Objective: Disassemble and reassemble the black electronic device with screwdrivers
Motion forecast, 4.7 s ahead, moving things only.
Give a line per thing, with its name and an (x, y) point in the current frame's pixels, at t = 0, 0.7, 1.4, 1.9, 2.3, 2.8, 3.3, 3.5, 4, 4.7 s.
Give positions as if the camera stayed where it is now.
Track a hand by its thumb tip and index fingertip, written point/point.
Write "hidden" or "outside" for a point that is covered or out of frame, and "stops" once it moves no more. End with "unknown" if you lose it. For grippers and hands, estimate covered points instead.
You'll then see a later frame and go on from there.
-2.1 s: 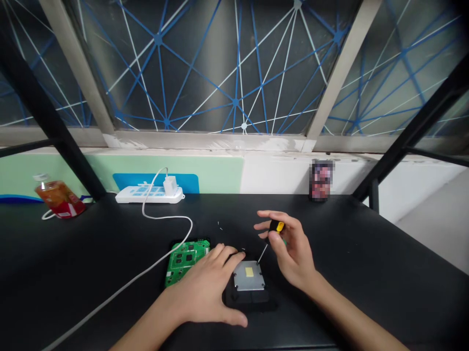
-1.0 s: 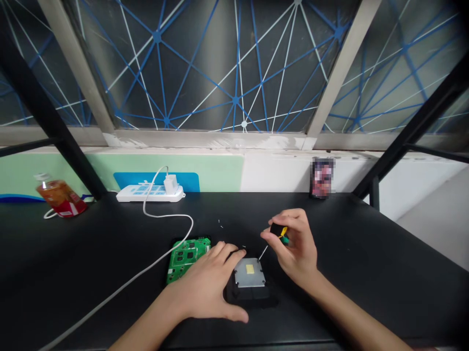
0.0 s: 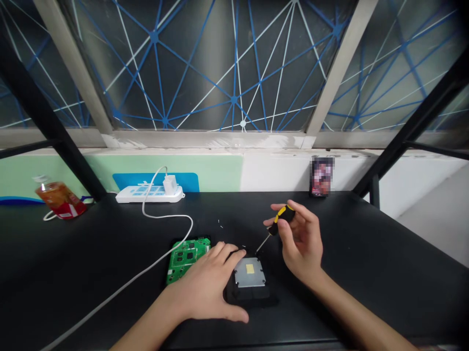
black and yellow screwdriver: (276, 225) (274, 213) (275, 213) (275, 213) (281, 215) (275, 233) (275, 233) (276, 232) (279, 251) (280, 251)
left hand: (248, 325)/(249, 254) (248, 331)/(246, 257) (263, 276)/(255, 238) (260, 269)/(255, 238) (255, 261)/(251, 235) (251, 308)/(243, 248) (245, 325)/(242, 254) (246, 324)/(242, 258) stops
right hand: (279, 223)/(286, 204) (279, 208)/(287, 198) (282, 206)/(288, 197) (281, 206)/(288, 197) (285, 207)/(292, 195) (273, 227)/(278, 209) (271, 231)/(274, 213) (271, 231)/(275, 213) (287, 250)/(285, 235) (286, 251)/(279, 243)

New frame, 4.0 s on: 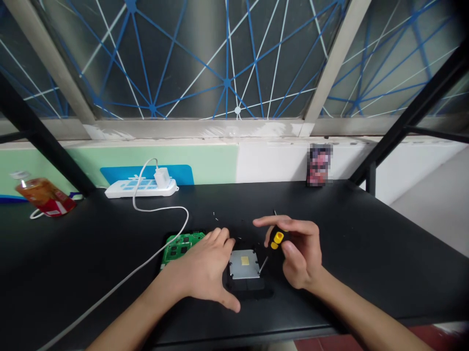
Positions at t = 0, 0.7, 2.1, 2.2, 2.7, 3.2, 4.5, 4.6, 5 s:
right hand: (283, 242)/(281, 227) (282, 243)/(274, 235) (264, 263)/(272, 240) (263, 258)/(274, 241) (287, 244)/(272, 236) (259, 244)/(268, 233) (265, 252)/(273, 236) (261, 247)/(269, 234) (287, 248)/(273, 234)

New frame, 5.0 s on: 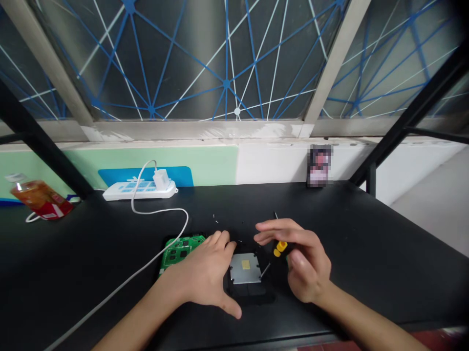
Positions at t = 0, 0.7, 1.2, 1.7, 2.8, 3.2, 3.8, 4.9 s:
right hand: (290, 253)/(276, 238) (296, 268)/(285, 249) (282, 247)/(279, 235) (272, 246)/(274, 232) (265, 259)/(274, 236) (271, 245)/(274, 226) (265, 252)/(273, 234) (284, 258)/(283, 241)

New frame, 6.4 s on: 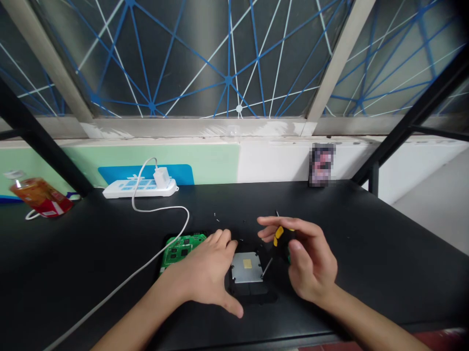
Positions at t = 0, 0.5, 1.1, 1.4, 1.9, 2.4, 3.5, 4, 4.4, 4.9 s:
black and yellow screwdriver: (278, 243) (274, 243) (274, 243) (281, 246) (278, 246) (284, 245) (275, 213) (284, 211) (284, 214) (264, 225)
left hand: (245, 315)/(240, 252) (246, 315)/(240, 252) (245, 315)/(239, 254) (245, 315)/(242, 251) (244, 317)/(240, 252) (244, 314)/(239, 252) (256, 266)/(251, 233) (251, 258)/(249, 228) (250, 257)/(246, 231) (240, 320)/(236, 245)
right hand: (289, 241)/(282, 225) (273, 247)/(277, 232) (270, 245)/(276, 226) (293, 247)/(280, 225) (287, 245)/(281, 226) (276, 239)/(291, 223) (277, 205)/(290, 198) (286, 202)/(304, 192) (283, 203)/(297, 190) (255, 223)/(267, 203)

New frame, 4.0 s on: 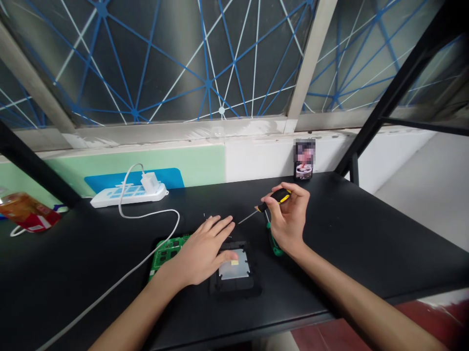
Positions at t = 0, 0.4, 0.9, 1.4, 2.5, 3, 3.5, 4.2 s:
black and yellow screwdriver: (265, 206) (265, 209) (244, 221) (226, 232) (221, 231) (219, 246) (221, 240) (226, 243)
left hand: (238, 254)/(237, 225) (236, 252)/(233, 229) (228, 313)/(225, 243) (229, 308)/(230, 242) (228, 310)/(230, 238) (230, 310)/(235, 252) (231, 309)/(236, 241) (230, 311)/(234, 241)
right hand: (266, 197)/(281, 187) (264, 199)/(275, 185) (237, 219)/(246, 200) (215, 236)/(219, 214) (225, 234)/(220, 217) (212, 258)/(213, 241) (218, 249)/(218, 230) (217, 254)/(220, 231)

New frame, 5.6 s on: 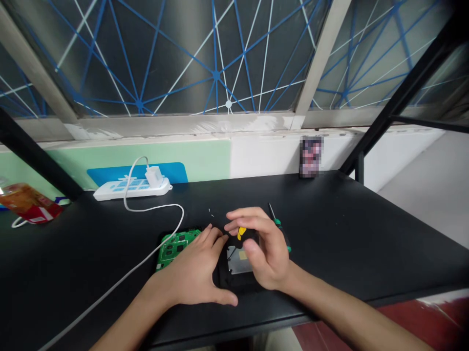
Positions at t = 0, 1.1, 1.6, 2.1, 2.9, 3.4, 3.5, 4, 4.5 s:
right hand: (246, 243)/(236, 223) (253, 236)/(243, 218) (251, 235)/(241, 217) (241, 235)/(235, 213) (245, 242)/(239, 223) (244, 237)/(236, 218) (233, 245)/(235, 223) (239, 243)/(238, 221) (244, 240)/(242, 222)

